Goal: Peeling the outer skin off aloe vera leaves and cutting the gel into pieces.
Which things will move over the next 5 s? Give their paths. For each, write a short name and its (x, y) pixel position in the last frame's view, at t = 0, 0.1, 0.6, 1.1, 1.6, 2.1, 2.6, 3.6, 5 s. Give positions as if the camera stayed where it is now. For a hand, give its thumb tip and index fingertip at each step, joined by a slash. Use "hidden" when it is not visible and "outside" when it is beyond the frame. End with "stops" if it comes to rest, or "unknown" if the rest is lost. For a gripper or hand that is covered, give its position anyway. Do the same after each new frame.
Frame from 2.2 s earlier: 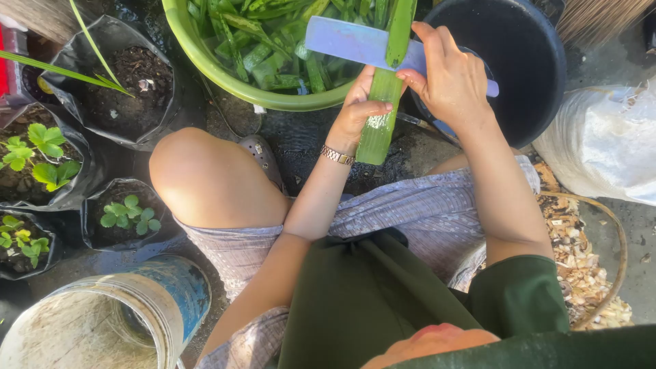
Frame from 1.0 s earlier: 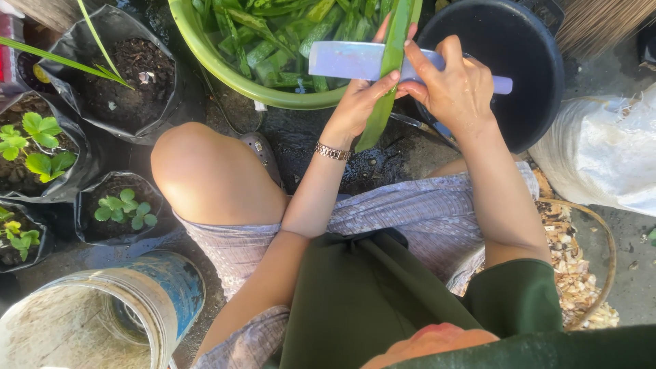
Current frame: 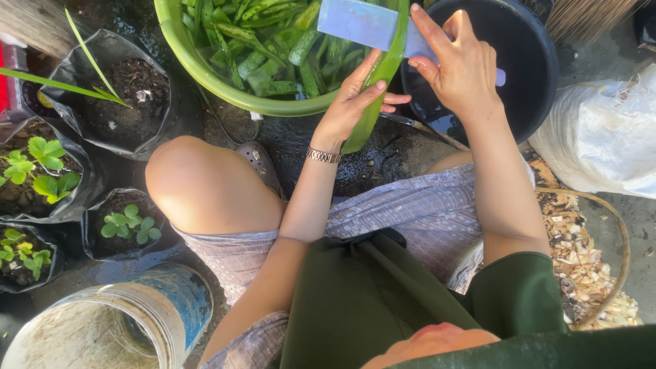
lavender-blue kitchen knife: (406, 38) (409, 38) (404, 51) (401, 55) (405, 53) (401, 63) (391, 70) (382, 63) hidden
aloe vera leaf: (381, 78) (381, 77) (374, 78) (369, 79) (376, 80) (368, 85) (364, 88) (340, 74) (360, 84)
left hand: (383, 83)/(379, 44) (382, 85)/(380, 45) (377, 98)/(379, 52) (377, 84)/(386, 63) (377, 92)/(381, 54) (378, 100)/(382, 77) (369, 81)/(380, 92) (346, 63)/(334, 33) (350, 56)/(354, 38)
right hand: (404, 62)/(419, 12) (407, 63)/(420, 14) (403, 75)/(410, 23) (402, 79)/(402, 31) (407, 79)/(406, 29) (399, 88)/(397, 39) (387, 97)/(382, 47) (358, 121)/(370, 85) unknown

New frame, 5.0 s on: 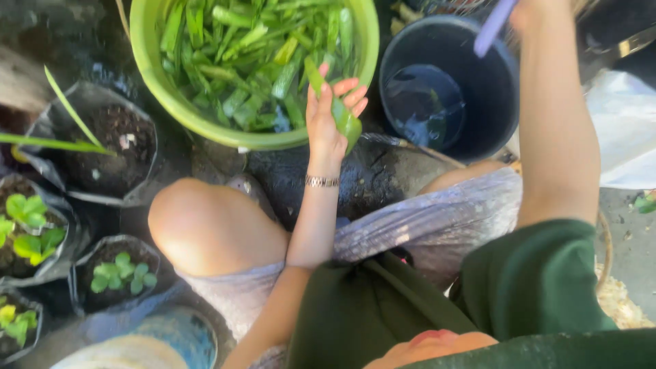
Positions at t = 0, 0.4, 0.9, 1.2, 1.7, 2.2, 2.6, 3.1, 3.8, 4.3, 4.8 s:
lavender-blue kitchen knife: hidden (381, 116) (386, 129) (410, 127) (442, 121) (476, 138) (452, 140) (424, 135) (469, 131) (432, 172) (439, 149)
aloe vera leaf: (336, 106) (345, 120) (364, 134) (385, 130) (412, 123) (405, 144) (403, 139) (379, 115) (380, 117) (382, 116) (390, 121)
tan water hose: (603, 225) (603, 225) (603, 225) (603, 225) (603, 225) (603, 225) (603, 225) (606, 205) (606, 202) (588, 203) (593, 219)
left hand: (322, 82)/(323, 64) (322, 89)/(335, 79) (330, 101)/(336, 87) (382, 124)/(379, 98) (411, 147)/(415, 121) (399, 135)/(411, 140) (393, 127)/(411, 133) (379, 117)/(385, 114) (380, 118)/(384, 114) (384, 120)/(387, 116) (392, 125)/(394, 122)

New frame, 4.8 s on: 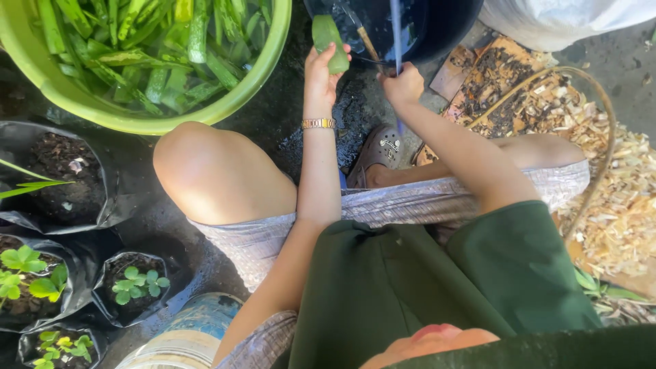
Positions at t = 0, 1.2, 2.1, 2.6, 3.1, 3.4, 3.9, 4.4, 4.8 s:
lavender-blue kitchen knife: (398, 51) (380, 71) (373, 55) (346, 48) (402, 21) outside outside (324, 14) (329, 81)
aloe vera leaf: (329, 39) (346, 50) (304, 24) (301, 21) (288, 10) (279, 1) outside outside outside
tan water hose: (574, 71) (567, 74) (554, 73) (556, 57) (556, 57) (544, 51) (524, 61) (531, 59) (531, 59)
black plastic bucket: (395, 21) (395, 21) (395, 21) (395, 21) (395, 21) (395, 21) (395, 21) outside (376, 33)
left hand: (332, 43)/(334, 38) (356, 55)/(356, 43) (310, 25)/(311, 18) (311, 31)/(312, 25) (297, 21)/(294, 8) (289, 13)/outside outside outside outside
right hand: (377, 79)/(392, 78) (363, 89)/(382, 88) (367, 73)/(390, 62) (349, 67)/(369, 42) (395, 32)/(396, 23) (319, 31)/(331, 8) outside (325, 43)/(342, 29) (323, 88)/(336, 73)

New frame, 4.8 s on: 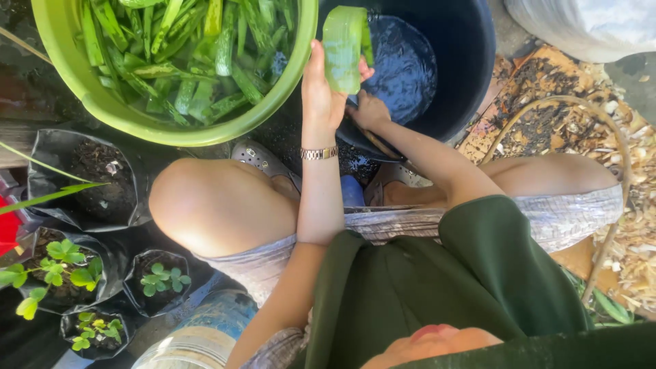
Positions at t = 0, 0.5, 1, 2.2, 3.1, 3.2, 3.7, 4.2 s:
lavender-blue kitchen knife: (354, 100) (451, 45) (340, 78) (436, 28) (408, 85) (410, 85) (388, 75) (351, 154)
aloe vera leaf: (344, 43) (342, 61) (357, 56) (313, 61) (362, 72) (368, 72) (365, 66) (348, 78)
tan water hose: (574, 100) (574, 100) (536, 103) (524, 139) stops
black plastic bucket: (405, 67) (390, 72) stops
left hand: (313, 40)/(352, 39) (321, 51)/(352, 53) (336, 49)/(363, 44) (292, 54)/(320, 50) (342, 74)/(368, 60) (352, 77)/(372, 59) (350, 54)/(364, 49) (345, 56)/(368, 52)
right hand: (347, 108)/(362, 93) (435, 67)/(432, 70) (344, 112)/(352, 98) (421, 34)/(425, 35) (372, 111)/(381, 80) (375, 111)/(384, 83) (389, 114)/(385, 83) (350, 170)/(345, 119)

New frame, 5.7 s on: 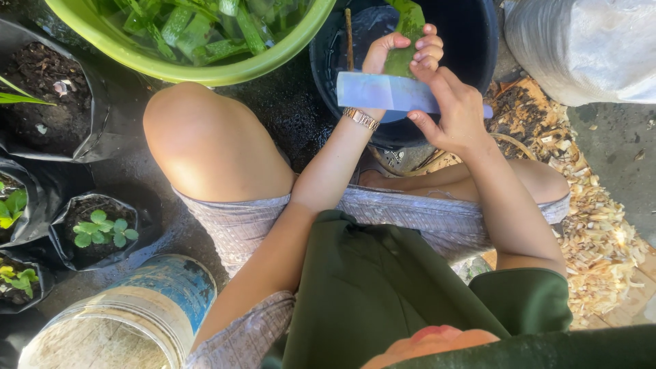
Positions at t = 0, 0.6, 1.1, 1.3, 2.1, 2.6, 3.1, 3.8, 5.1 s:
aloe vera leaf: (407, 36) (405, 37) (404, 33) (404, 36) (404, 34) (403, 28) (401, 23) (398, 25) (405, 25)
left hand: (407, 44)/(425, 31) (405, 42)/(422, 30) (400, 42)/(427, 22) (403, 44)/(437, 18) (403, 53)/(430, 29) (405, 55)/(429, 31) (402, 57)/(427, 31) (401, 52)/(422, 24) (402, 58)/(427, 30)
right hand: (405, 113)/(416, 67) (410, 108)/(415, 67) (406, 112)/(432, 56) (404, 116)/(426, 60) (398, 122)/(415, 76) (400, 122)/(414, 78) (397, 123)/(414, 81) (398, 116)/(417, 75) (399, 121)/(420, 74)

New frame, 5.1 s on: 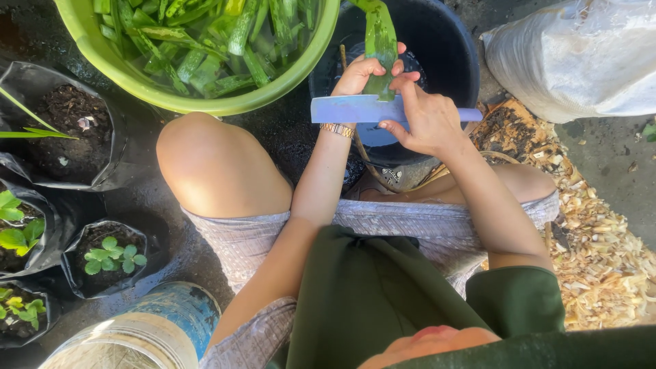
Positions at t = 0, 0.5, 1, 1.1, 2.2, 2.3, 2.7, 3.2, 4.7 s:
lavender-blue kitchen knife: (390, 110) (390, 109) (386, 127) (386, 129) (391, 119) (390, 119) (390, 121) (389, 119) (388, 112)
aloe vera leaf: (381, 43) (383, 54) (373, 62) (373, 64) (369, 56) (368, 56) (370, 56) (374, 57) (380, 57)
left hand: (381, 70)/(401, 46) (379, 46)/(403, 36) (376, 39)/(396, 31) (378, 42)/(402, 29) (369, 32)/(393, 8) (368, 31)/(391, 8) (366, 34)/(392, 9) (371, 33)/(399, 11) (379, 35)/(409, 11)
right hand: (381, 124)/(397, 83) (382, 126)/(396, 88) (379, 143)/(389, 105) (379, 145)/(390, 104) (386, 135)/(388, 98) (383, 134)/(387, 98) (386, 135)/(395, 91) (384, 133)/(397, 92) (382, 128)/(399, 91)

